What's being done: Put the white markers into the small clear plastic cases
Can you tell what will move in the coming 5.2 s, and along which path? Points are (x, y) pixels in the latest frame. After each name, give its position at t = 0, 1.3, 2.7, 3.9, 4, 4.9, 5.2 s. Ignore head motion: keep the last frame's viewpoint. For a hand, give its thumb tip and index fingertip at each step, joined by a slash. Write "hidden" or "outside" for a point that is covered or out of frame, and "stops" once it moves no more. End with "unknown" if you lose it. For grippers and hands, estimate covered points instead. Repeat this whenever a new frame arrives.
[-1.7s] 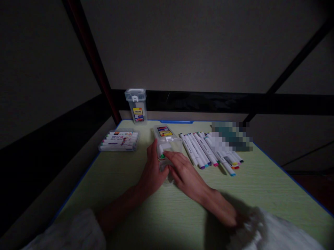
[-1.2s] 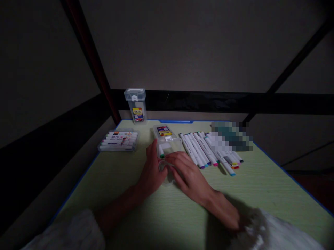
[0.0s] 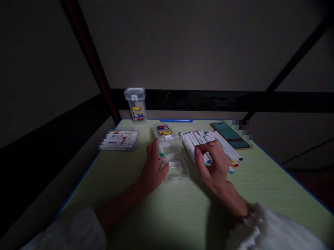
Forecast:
white marker with light blue ends: (197, 143) (197, 143) (196, 143) (191, 137) (191, 136) (188, 129) (184, 131)
right hand: (197, 151)/(194, 155) (201, 150)/(202, 150) (198, 154)/(203, 158) (199, 144)/(200, 146) (199, 143)/(200, 146) (199, 142)/(198, 141) (198, 144)/(196, 143)

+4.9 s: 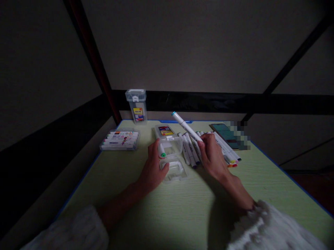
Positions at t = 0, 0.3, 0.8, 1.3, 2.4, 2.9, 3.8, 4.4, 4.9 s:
white marker with light blue ends: (188, 129) (184, 131) (172, 149) (174, 154) (178, 171) stops
left hand: (166, 164)/(161, 139) (165, 159)/(154, 136) (163, 159)/(150, 139) (162, 161)/(161, 154) (172, 178)/(180, 166) (172, 178)/(180, 168) (173, 174)/(179, 167) stops
right hand: (199, 142)/(198, 141) (197, 144)/(196, 143) (188, 157)/(186, 156) (190, 156)/(188, 155) (197, 151)/(201, 166) (198, 152)/(201, 167) (196, 152)/(198, 167) (197, 153)/(199, 168) (196, 151)/(198, 167)

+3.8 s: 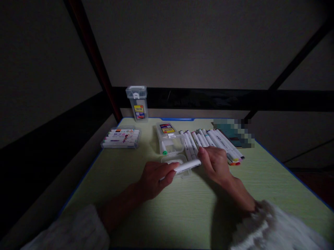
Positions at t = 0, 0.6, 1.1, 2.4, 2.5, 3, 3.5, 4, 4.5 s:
white marker with light blue ends: (180, 169) (180, 170) (181, 169) (190, 158) (191, 157) (195, 148) (190, 146) (186, 147) (184, 147)
left hand: (175, 172)/(182, 166) (176, 174)/(182, 169) (176, 174)/(183, 167) (165, 154)/(164, 165) (165, 155)/(166, 160) (159, 154)/(155, 140) (166, 160)/(159, 135) stops
right hand: (199, 150)/(201, 165) (200, 152)/(202, 166) (199, 149)/(201, 165) (226, 146)/(201, 154) (228, 145)/(202, 154) (231, 140)/(205, 146) (215, 143)/(196, 145) (207, 145)/(190, 145) (200, 147)/(186, 147)

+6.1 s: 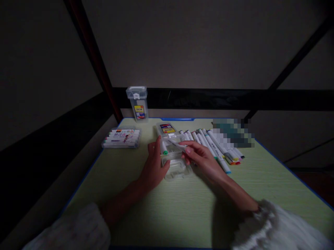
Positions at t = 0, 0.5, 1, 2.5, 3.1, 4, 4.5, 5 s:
white marker with light blue ends: (177, 145) (177, 145) (175, 145) (171, 148) (170, 147) (169, 146) stops
right hand: (184, 148)/(179, 145) (180, 154)/(178, 144) (180, 154)/(175, 146) (174, 161)/(167, 153) stops

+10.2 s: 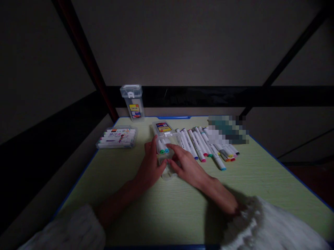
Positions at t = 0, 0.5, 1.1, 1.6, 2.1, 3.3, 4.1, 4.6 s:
right hand: (171, 160)/(164, 146) (172, 158)/(165, 146) (184, 162)/(191, 177) (197, 142)/(204, 152) (206, 146)/(207, 151) (202, 150)/(206, 154) stops

